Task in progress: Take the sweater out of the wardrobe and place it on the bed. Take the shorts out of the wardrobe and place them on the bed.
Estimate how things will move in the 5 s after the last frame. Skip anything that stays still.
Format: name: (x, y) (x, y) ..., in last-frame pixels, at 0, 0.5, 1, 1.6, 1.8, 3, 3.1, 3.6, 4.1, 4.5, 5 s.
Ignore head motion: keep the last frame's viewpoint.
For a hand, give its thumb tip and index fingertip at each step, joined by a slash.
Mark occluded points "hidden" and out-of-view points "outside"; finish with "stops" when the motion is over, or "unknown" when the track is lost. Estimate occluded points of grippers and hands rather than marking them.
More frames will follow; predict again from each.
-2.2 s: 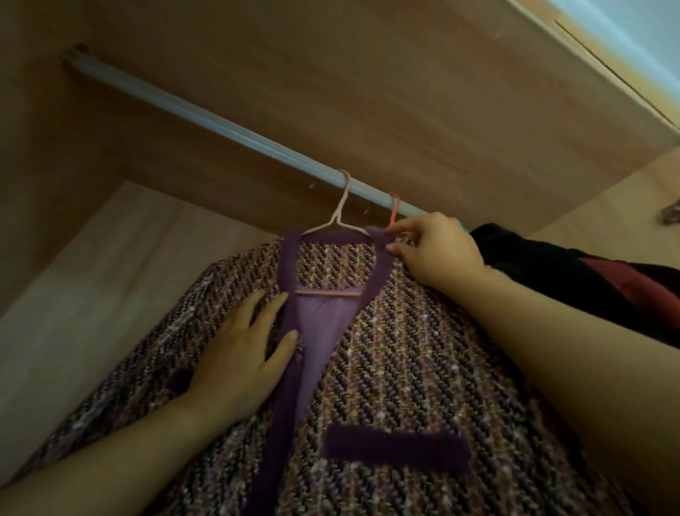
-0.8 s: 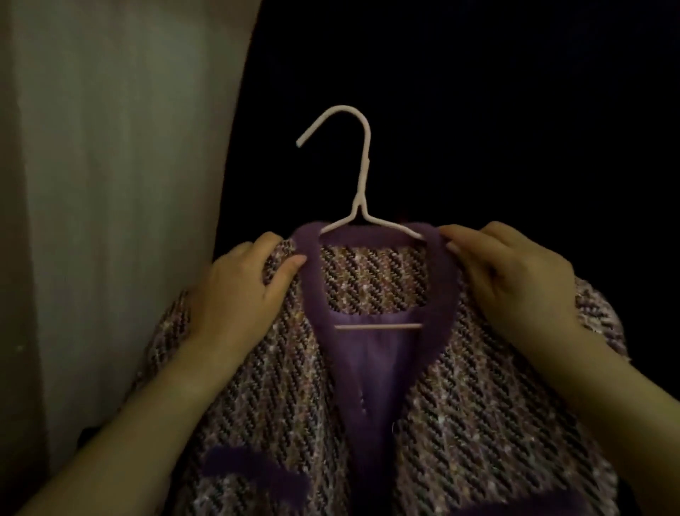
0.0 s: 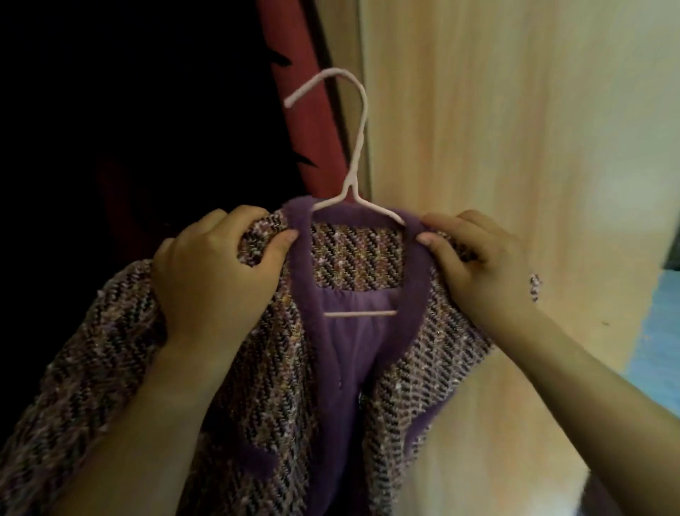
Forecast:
purple-trimmed tweed sweater on a hanger: (329, 388) outside outside outside outside outside outside outside hidden hidden hidden
left hand: (293, 227)/(265, 215) outside outside outside outside outside outside outside outside/(457, 498) (232, 100)/(145, 64) outside
right hand: (424, 230)/(421, 216) outside unknown

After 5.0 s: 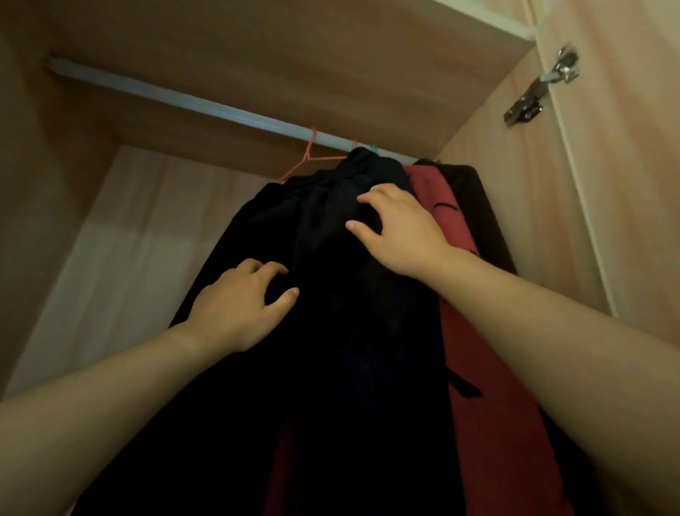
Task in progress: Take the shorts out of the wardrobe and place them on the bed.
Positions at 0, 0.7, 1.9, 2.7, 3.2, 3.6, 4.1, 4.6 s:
black elastic-waist pants on an orange hanger: (324, 340) (336, 270) (304, 248) outside hidden hidden hidden hidden
left hand: (299, 287)/(288, 269) (314, 237)/(300, 205) (284, 216)/(279, 190) (183, 388)/(202, 367) unknown
right hand: (348, 221)/(360, 194) (347, 163)/(350, 151) (361, 119)/(359, 119) (364, 399)/(354, 384) outside unknown

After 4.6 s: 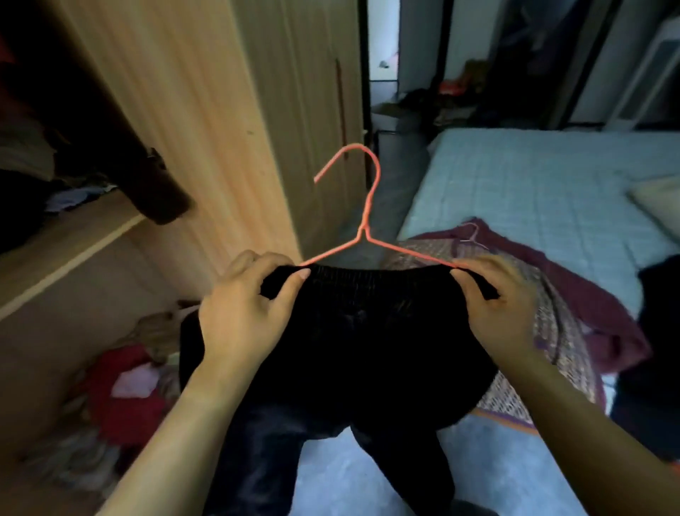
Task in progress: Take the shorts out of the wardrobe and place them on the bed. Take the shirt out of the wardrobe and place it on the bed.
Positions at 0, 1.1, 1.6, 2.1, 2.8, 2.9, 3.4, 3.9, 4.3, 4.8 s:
black elastic-waist pants on an orange hanger: (356, 372) outside outside outside outside outside outside hidden hidden hidden
left hand: (304, 269)/(295, 268) outside outside outside outside outside (603, 396)/(533, 392) (284, 339)/(236, 346) (3, 193)/outside outside
right hand: (459, 270)/(455, 266) outside outside outside outside outside (604, 365)/(555, 358) (301, 306)/(286, 298) (33, 166)/(14, 155) outside

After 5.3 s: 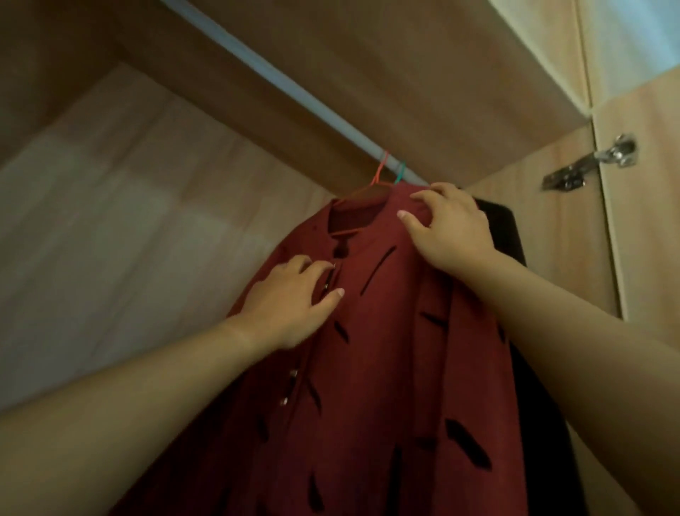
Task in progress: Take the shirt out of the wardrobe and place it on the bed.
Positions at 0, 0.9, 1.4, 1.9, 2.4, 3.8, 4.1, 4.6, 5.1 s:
red shirt with black dashes on a hanger: (372, 372) (356, 295) (364, 284) (282, 430) outside hidden hidden hidden hidden
left hand: (345, 289)/(331, 264) (328, 293)/(333, 259) (326, 266)/(329, 228) (247, 295)/(262, 262) (189, 423)/(193, 404) unknown
right hand: (400, 209)/(413, 194) (411, 192)/(413, 186) (435, 176)/(434, 171) (387, 288)/(388, 276) (394, 497)/(401, 465) unknown

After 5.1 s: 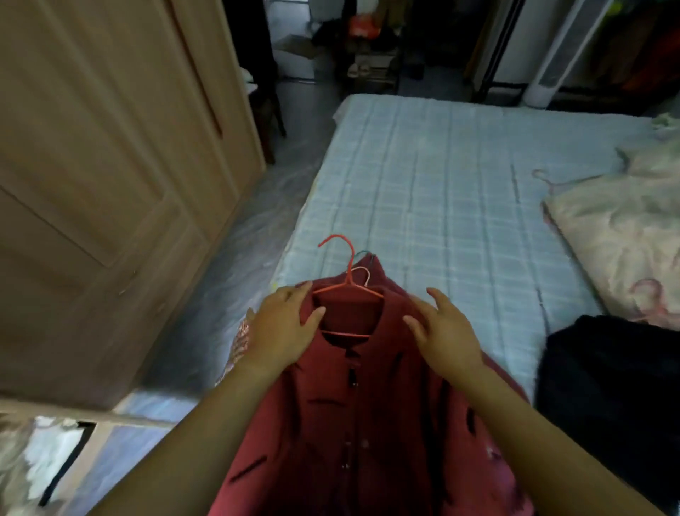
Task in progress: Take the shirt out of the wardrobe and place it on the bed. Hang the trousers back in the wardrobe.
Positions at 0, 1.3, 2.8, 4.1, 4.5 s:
red shirt with black dashes on a hanger: (356, 410) outside hidden hidden hidden
left hand: (322, 307)/(309, 285) outside unknown
right hand: (406, 317)/(411, 301) outside unknown

